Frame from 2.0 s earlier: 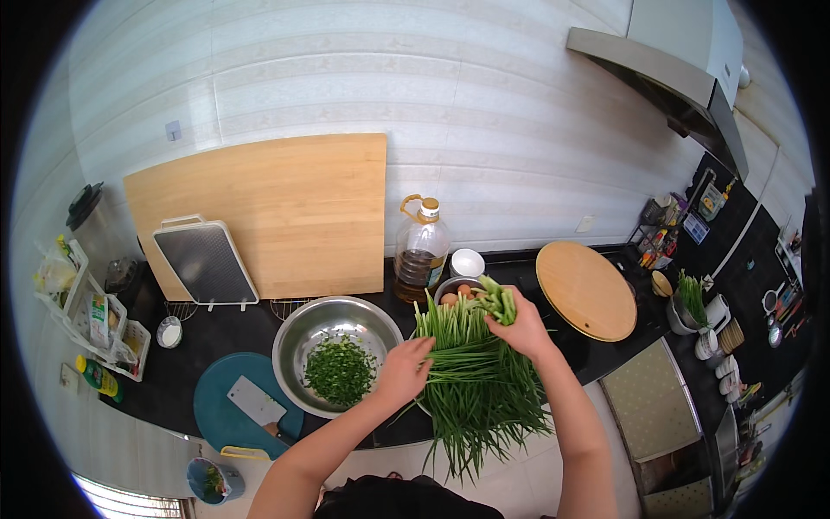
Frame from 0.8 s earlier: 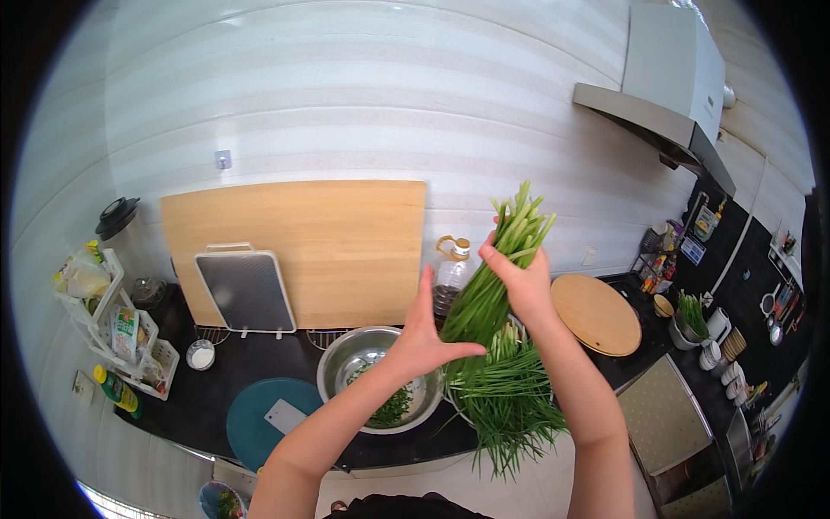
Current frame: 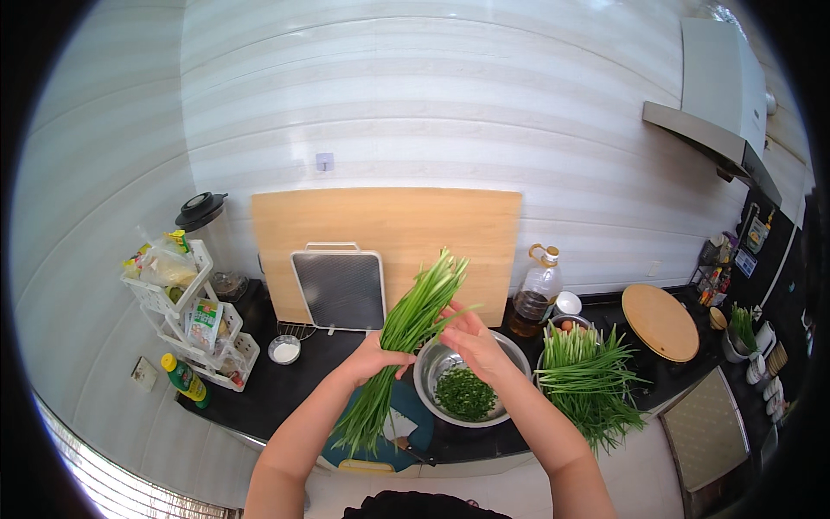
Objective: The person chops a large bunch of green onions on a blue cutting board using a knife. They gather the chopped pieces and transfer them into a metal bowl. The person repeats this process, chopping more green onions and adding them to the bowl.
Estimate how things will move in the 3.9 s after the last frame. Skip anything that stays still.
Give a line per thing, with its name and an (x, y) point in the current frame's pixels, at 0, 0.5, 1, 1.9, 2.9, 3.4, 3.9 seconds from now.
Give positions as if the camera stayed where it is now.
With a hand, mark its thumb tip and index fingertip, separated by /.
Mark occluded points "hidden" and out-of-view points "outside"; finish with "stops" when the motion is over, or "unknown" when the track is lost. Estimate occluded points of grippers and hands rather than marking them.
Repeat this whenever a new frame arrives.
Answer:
bunch of green onions: (399, 340) (388, 368) (375, 378) (316, 396) (337, 433) (351, 442) (353, 438)
steel cleaver with dark handle: (399, 428) (399, 428) (399, 428) (387, 420) (408, 433) (361, 419) (358, 416)
left hand: (414, 361)/(416, 346) (395, 382)/(400, 381) (378, 411)/(389, 397) (324, 407)/(324, 407) (349, 444)/(343, 444) (361, 450)/(354, 451) (360, 449)/(353, 451)
right hand: (449, 327)/(448, 300) (396, 330)/(393, 323) (393, 335)/(388, 336) (411, 455)/(416, 441) (428, 465)/(433, 469) (384, 445)/(393, 450) (380, 443)/(387, 446)

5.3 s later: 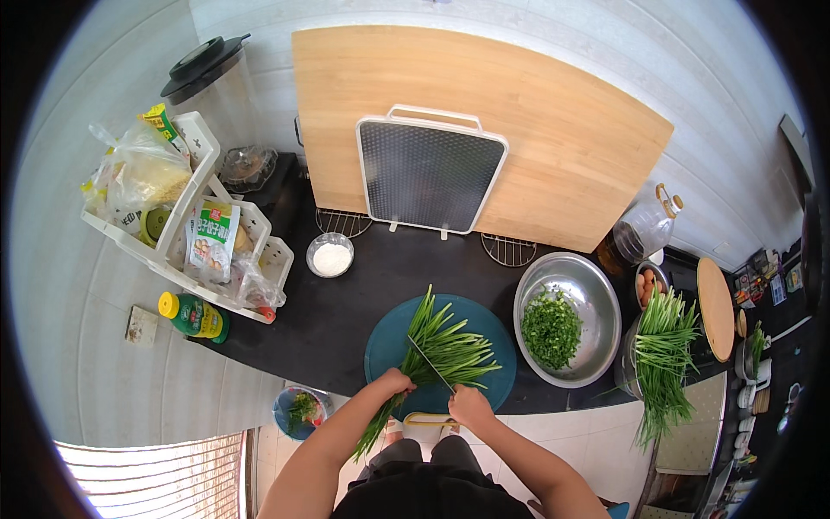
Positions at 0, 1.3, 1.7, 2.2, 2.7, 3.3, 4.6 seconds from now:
bunch of green onions: (410, 371) (361, 378) (423, 332) (435, 354) (437, 363) (426, 363) (427, 365)
steel cleaver with dark handle: (432, 365) (427, 353) (499, 365) (509, 382) (508, 390) (483, 363) (479, 362)
left hand: (416, 388)/(408, 391) (385, 374)/(379, 370) (436, 320)/(425, 312) (458, 356)/(451, 341) (455, 383)/(463, 338) (452, 376)/(449, 335) (453, 379)/(449, 341)
right hand: (452, 397)/(456, 399) (445, 386)/(451, 388) (503, 401)/(508, 407) (511, 411)/(516, 416) (510, 421)/(514, 424) (490, 396)/(493, 399) (486, 394)/(488, 395)

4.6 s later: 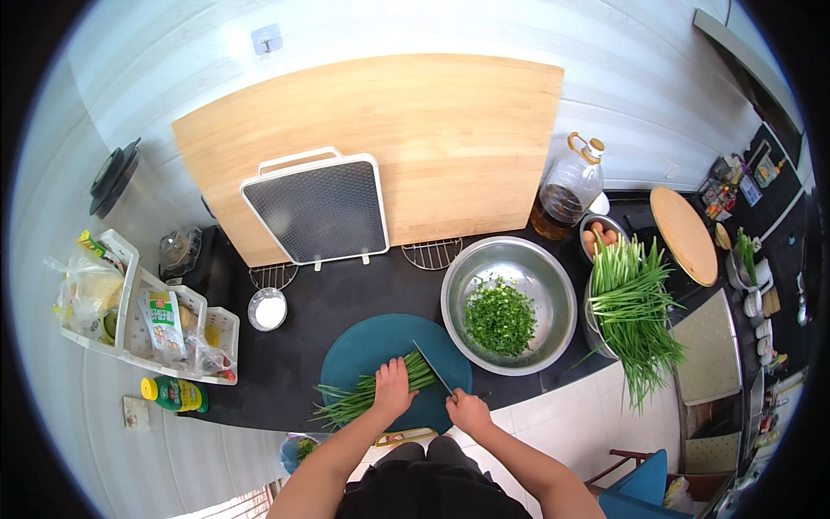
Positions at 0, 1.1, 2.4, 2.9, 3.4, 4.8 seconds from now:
steel cleaver with dark handle: (434, 370) (426, 364) (426, 363) (408, 357) (410, 344) (400, 354)
right hand: (450, 399)/(455, 399) (447, 389)/(454, 392) (447, 386)/(454, 387) (436, 382)/(437, 385) (428, 369)/(434, 367) (419, 375)/(430, 381)

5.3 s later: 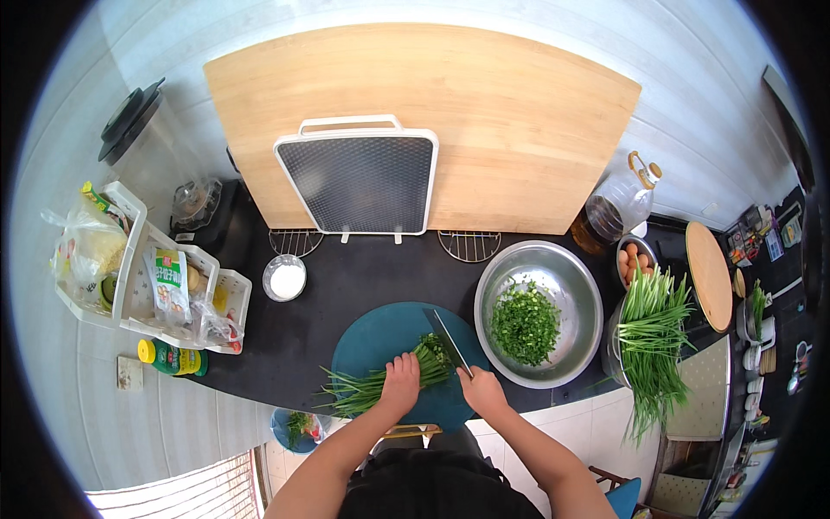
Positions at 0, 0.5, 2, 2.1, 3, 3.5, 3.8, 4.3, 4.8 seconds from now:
steel cleaver with dark handle: (451, 343) (438, 365) (425, 336) (429, 336) (433, 363) (408, 345) (414, 334) (441, 365) (420, 361)
right hand: (458, 370)/(467, 382) (451, 389)/(460, 397) (435, 362)/(446, 370) (441, 362)/(452, 371) (447, 387)/(459, 394) (425, 367)/(435, 376) (426, 360)/(435, 369) (455, 390)/(465, 400) (440, 386)/(445, 391)

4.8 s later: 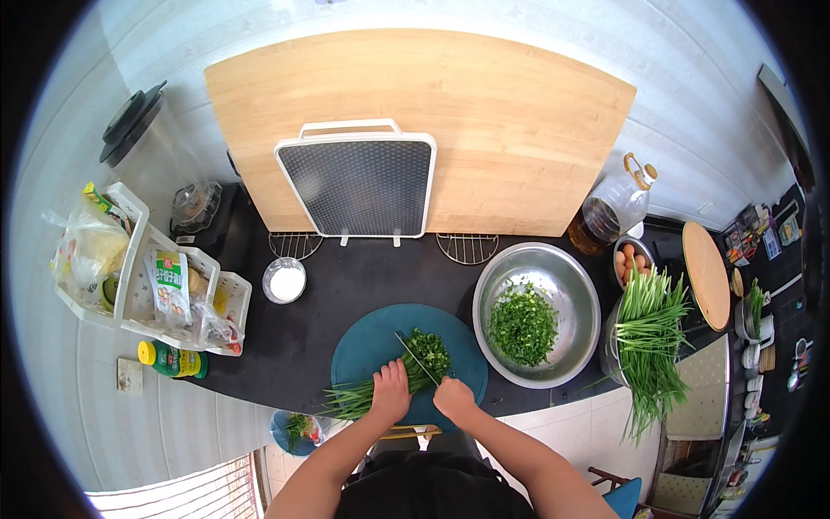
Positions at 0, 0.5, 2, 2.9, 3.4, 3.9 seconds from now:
steel cleaver with dark handle: (419, 361) (448, 359) (425, 365) (396, 344) (405, 326) (430, 362)
right hand: (440, 386)/(444, 391) (457, 386)/(467, 395) (444, 389)/(454, 397) (417, 368)/(426, 373) (417, 355)/(425, 360) (445, 388)/(456, 396)

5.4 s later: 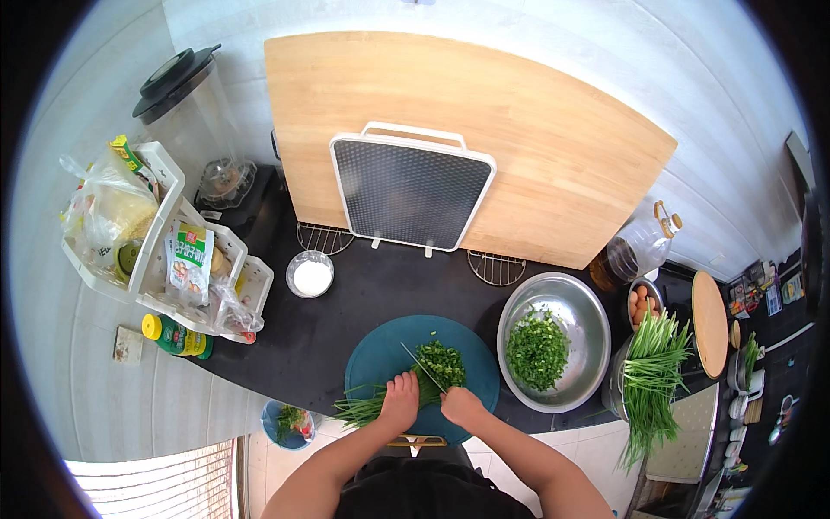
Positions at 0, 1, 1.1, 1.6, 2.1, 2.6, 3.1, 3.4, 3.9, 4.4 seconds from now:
steel cleaver with dark handle: (424, 370) (410, 351) (424, 349) (428, 371) (404, 357) (445, 378) (423, 369) (443, 369) (437, 381) (417, 373)
left hand: (411, 396)/(410, 372) (413, 397)/(411, 374) (412, 395)/(410, 371) (411, 395)/(410, 371) (412, 399)/(409, 374) (409, 396)/(407, 371) (410, 398)/(407, 371) (422, 412)/(402, 365) (416, 408)/(400, 371) (411, 405)/(404, 376)
right hand: (441, 395)/(449, 403) (427, 376)/(436, 384) (435, 377)/(443, 384) (445, 394)/(458, 403) (422, 377)/(435, 387) (458, 405)/(468, 416) (437, 394)/(445, 404) (452, 396)/(464, 408) (451, 406)/(461, 416) (436, 396)/(447, 407)

